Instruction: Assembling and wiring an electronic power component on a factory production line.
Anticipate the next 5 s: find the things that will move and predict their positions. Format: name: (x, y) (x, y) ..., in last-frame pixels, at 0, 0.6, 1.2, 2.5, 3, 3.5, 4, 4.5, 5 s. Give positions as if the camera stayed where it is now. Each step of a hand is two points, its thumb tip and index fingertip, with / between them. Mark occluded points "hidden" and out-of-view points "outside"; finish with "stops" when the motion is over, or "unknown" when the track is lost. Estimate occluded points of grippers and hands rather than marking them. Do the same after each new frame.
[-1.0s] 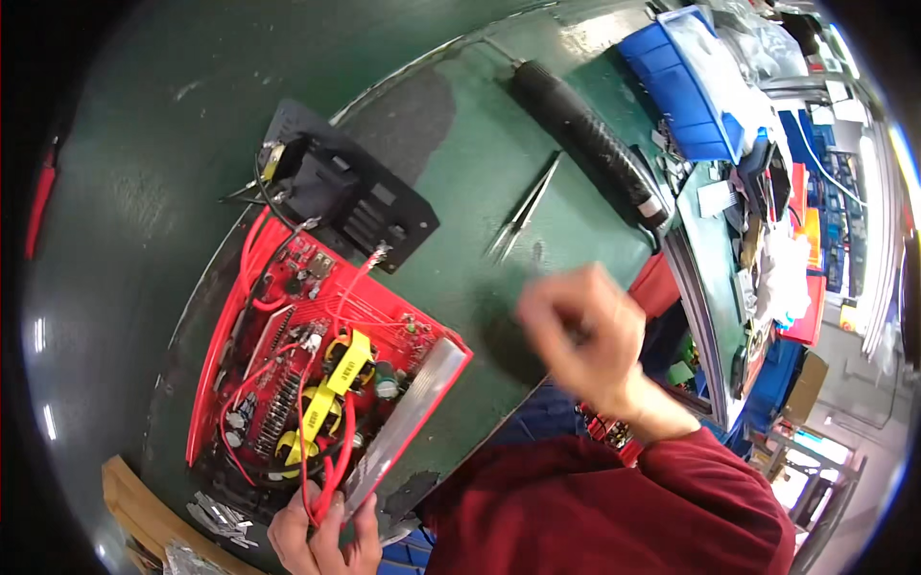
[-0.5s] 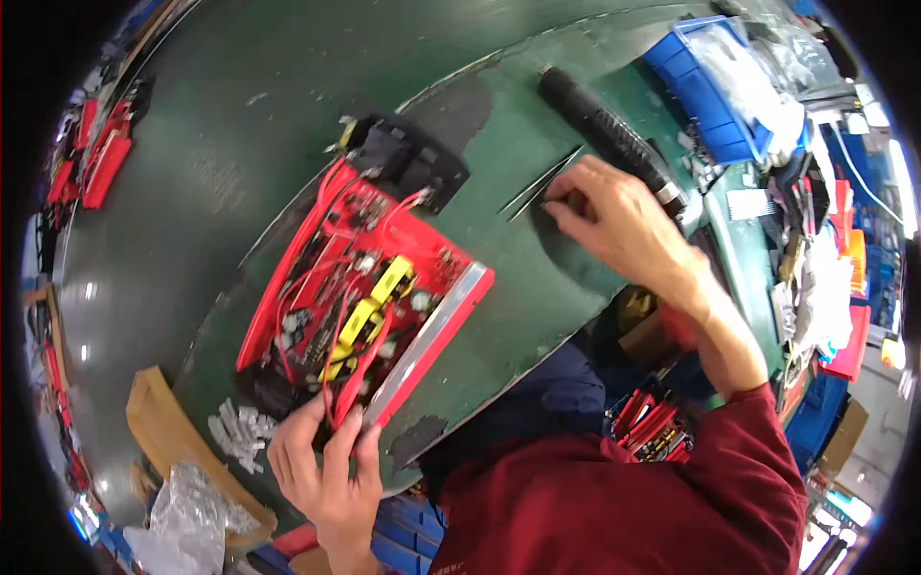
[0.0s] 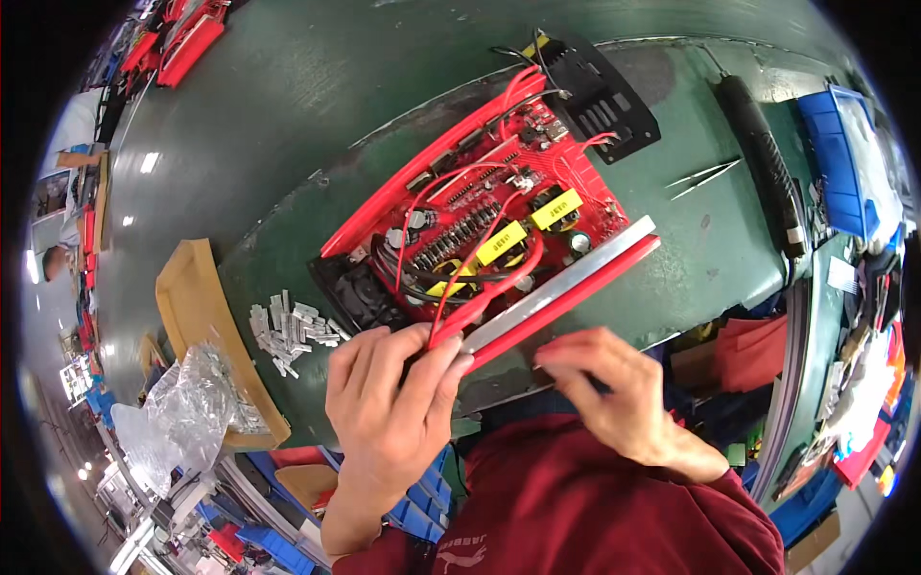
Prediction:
red power inverter assembly with circuit board and black end panels: (485, 230) (482, 230) (488, 232) (482, 238) (485, 238) (494, 237) (463, 216) (484, 220) (484, 220)
metal tweezers: (705, 177) (705, 177) (705, 177) (705, 177) (705, 177) (705, 177) (706, 170) (549, 392) (353, 432)
left hand: (449, 362)/(446, 342) (466, 369)/(450, 347) (466, 375)/(456, 350) (468, 417)/(469, 397) (466, 411)/(443, 415) (475, 403)/(451, 383) (481, 363)/(465, 339) (510, 396)/(483, 363) (381, 422)/(371, 422)
right hand: (553, 375)/(548, 360) (516, 367)/(530, 361) (513, 361)/(523, 342) (524, 398)/(529, 366) (533, 396)/(509, 358) (708, 258)/(717, 242) (716, 186)/(717, 173) (586, 361)/(561, 358) (310, 362)/(289, 352)

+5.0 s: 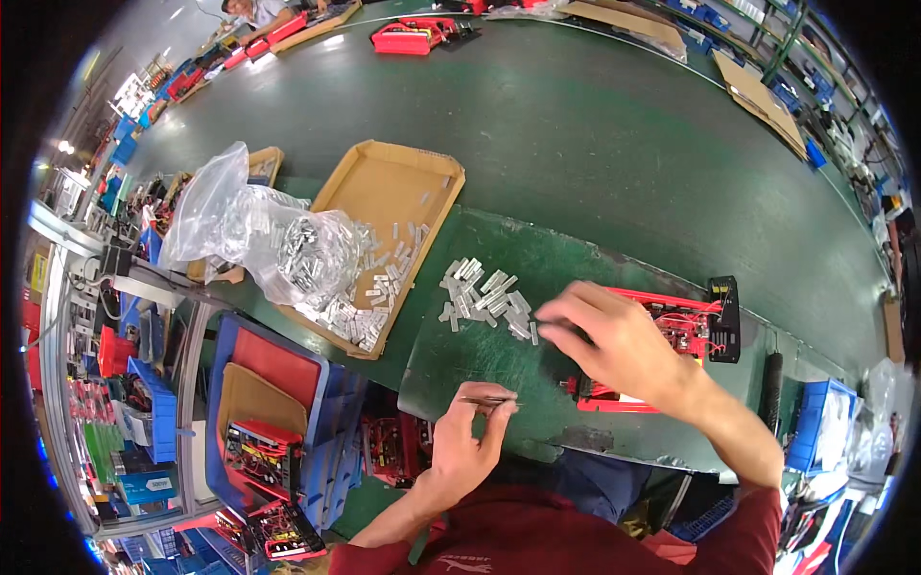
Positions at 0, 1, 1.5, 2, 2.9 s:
metal tweezers: (489, 400) (489, 388) (490, 354) (612, 385) (631, 377)
left hand: (508, 409)/(501, 404) (485, 387)/(482, 379) (481, 348)/(470, 343) (619, 383)/(612, 366) (645, 388)/(640, 372)
right hand: (551, 335)/(548, 318) (425, 315)/(419, 298) (597, 407)/(592, 393) (664, 433)/(660, 418) (710, 429)/(722, 410)

